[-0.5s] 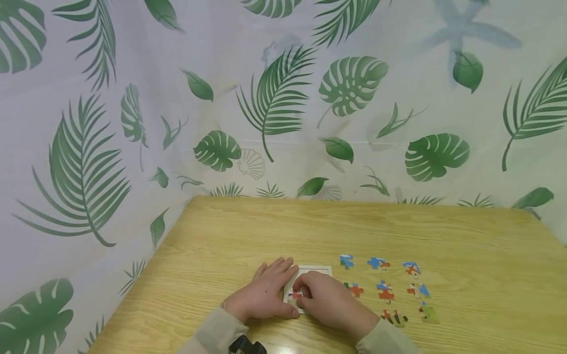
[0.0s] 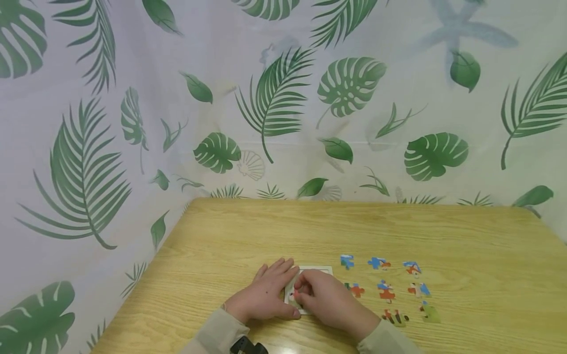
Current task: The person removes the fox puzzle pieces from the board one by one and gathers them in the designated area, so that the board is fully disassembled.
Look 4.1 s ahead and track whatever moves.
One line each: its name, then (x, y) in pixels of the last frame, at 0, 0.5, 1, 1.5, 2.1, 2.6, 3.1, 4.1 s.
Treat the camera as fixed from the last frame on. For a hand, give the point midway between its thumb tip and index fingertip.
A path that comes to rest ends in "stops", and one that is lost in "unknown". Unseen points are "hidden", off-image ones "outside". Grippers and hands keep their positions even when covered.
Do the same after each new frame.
green and red jigsaw piece: (295, 299) (296, 300) (303, 301) (305, 311) (324, 321) (355, 317) (357, 318) (359, 321)
right hand: (302, 283) (304, 283) (309, 280) (310, 290) (328, 298) (354, 294) (356, 296) (362, 309)

